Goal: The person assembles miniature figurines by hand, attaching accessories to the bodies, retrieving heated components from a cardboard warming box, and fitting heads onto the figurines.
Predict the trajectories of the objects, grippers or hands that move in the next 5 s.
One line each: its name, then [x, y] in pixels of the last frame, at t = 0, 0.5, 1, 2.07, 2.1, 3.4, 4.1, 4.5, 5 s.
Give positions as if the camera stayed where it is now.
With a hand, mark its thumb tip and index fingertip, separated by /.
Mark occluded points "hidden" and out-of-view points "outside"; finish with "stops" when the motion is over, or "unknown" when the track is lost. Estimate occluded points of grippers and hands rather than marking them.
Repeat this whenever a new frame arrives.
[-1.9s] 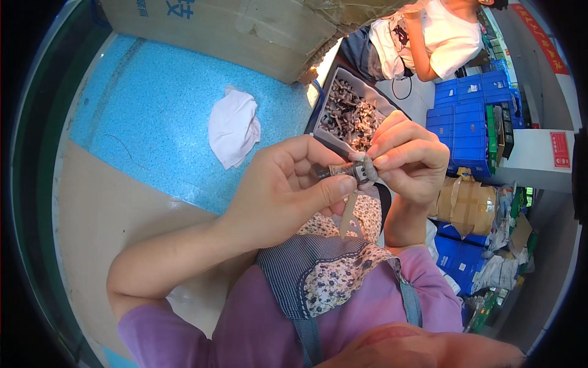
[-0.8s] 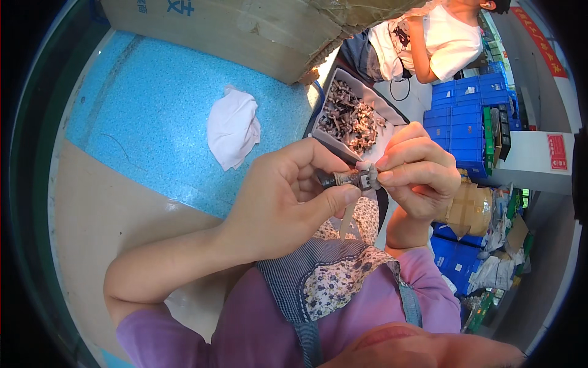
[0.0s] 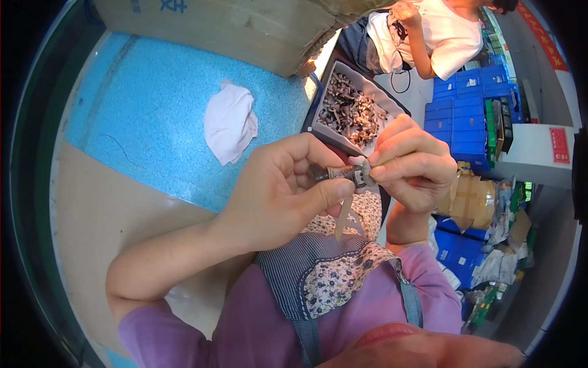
gray-brown miniature figurine with sword: [350, 174] [329, 172] [323, 167] [332, 166] [331, 167] [328, 178] [323, 196] [316, 195] [321, 203]
left hand: [347, 187]/[344, 171] [307, 154]/[339, 185] [297, 152]/[329, 184] [301, 145]/[343, 150] [302, 146]/[344, 150] [299, 162]/[333, 168] [302, 177]/[325, 209] [299, 180]/[316, 208] [307, 187]/[321, 216]
right hand: [369, 181]/[377, 173] [372, 164]/[373, 153] [361, 166]/[375, 163] [359, 172]/[366, 164] [359, 172]/[366, 165] [361, 180]/[371, 175] [369, 183]/[376, 184] [365, 187]/[367, 191] [366, 192]/[366, 194]

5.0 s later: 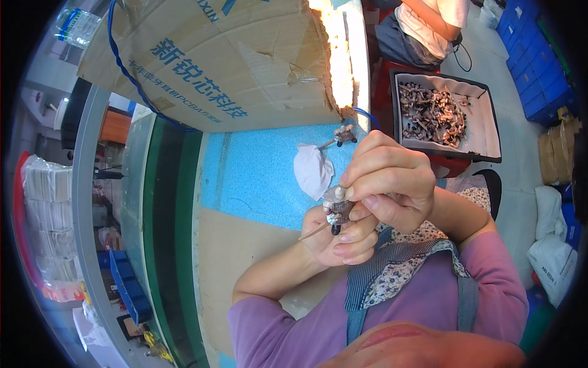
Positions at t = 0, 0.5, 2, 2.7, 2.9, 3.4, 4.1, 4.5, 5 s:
gray-brown miniature figurine with sword: [337, 207] [343, 194] [345, 192] [352, 187] [359, 182] [376, 182] [370, 185] [369, 187] [366, 194]
left hand: [336, 200]/[348, 216] [333, 186]/[350, 204] [327, 194]/[356, 175] [342, 185]/[369, 193] [352, 181]/[390, 189] [376, 219]/[356, 171] [367, 212]/[355, 174] [367, 213]/[351, 174] [365, 223]/[352, 186]
right hand: [367, 193]/[355, 194] [367, 200]/[355, 186] [363, 213]/[360, 189] [357, 202]/[347, 149] [364, 201]/[352, 140] [380, 211]/[380, 135] [374, 204]/[379, 149] [379, 209]/[382, 157] [375, 216]/[380, 175]

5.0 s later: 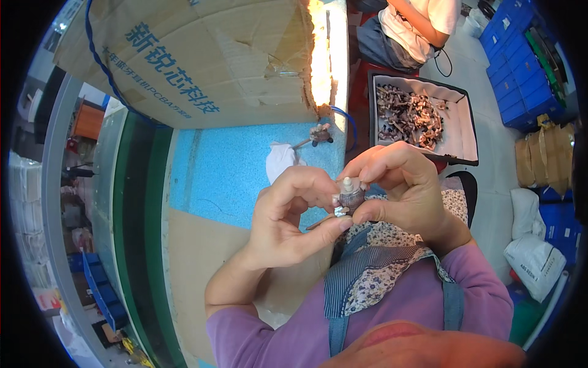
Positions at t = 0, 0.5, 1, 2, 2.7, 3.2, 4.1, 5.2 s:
gray-brown miniature figurine with sword: [349, 197] [349, 196] [350, 200] [347, 181] [345, 174] [335, 178] [334, 191] [351, 198]
left hand: [347, 228]/[333, 189] [346, 226]/[325, 182] [346, 226]/[338, 193] [347, 213]/[327, 161] [302, 171]/[354, 162] [329, 190]/[350, 187] [323, 204]/[358, 207] [358, 219]/[342, 231]
right hand: [358, 221]/[365, 177] [356, 227]/[367, 185] [354, 222]/[364, 192] [344, 206]/[361, 156] [365, 177]/[364, 151] [355, 186]/[333, 154] [371, 198]/[335, 162] [386, 191]/[347, 179]

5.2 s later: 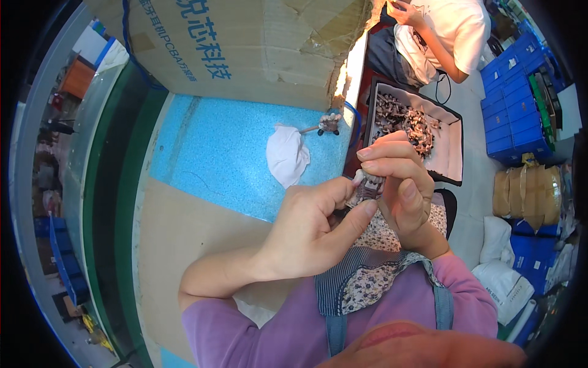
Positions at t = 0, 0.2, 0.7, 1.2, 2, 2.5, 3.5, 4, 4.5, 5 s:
gray-brown miniature figurine with sword: [367, 189] [367, 188] [368, 189] [370, 190] [371, 199] [371, 198] [370, 209] [369, 200] [370, 219] [367, 224]
left hand: [368, 211]/[349, 222] [369, 211]/[347, 222] [368, 213]/[351, 213] [370, 209]/[359, 193] [372, 214]/[362, 210] [365, 199]/[376, 204] [363, 212]/[377, 213] [359, 201]/[378, 202] [363, 225]/[368, 223] [363, 230]/[370, 226]
right hand: [407, 185]/[367, 168] [405, 183]/[366, 167] [405, 185]/[365, 171] [400, 193]/[392, 175] [387, 196]/[379, 190] [421, 175]/[371, 173] [394, 190]/[366, 189] [393, 181]/[366, 183] [392, 197]/[374, 198] [387, 203]/[372, 209]

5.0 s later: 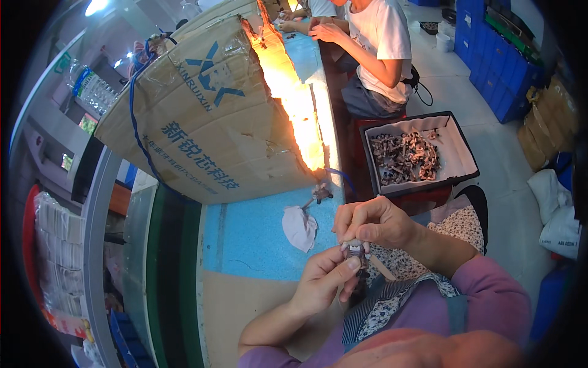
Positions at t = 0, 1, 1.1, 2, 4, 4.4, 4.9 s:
gray-brown miniature figurine with sword: [355, 256] [359, 233] [359, 232] [358, 234] stops
left hand: [352, 261]/[364, 256] [356, 236]/[367, 233] [358, 234]/[368, 232] [353, 237]/[364, 233] [353, 236]/[363, 237] stops
right hand: [360, 235]/[354, 244] [362, 214]/[355, 221] [362, 213]/[357, 220] [357, 216]/[354, 222] stops

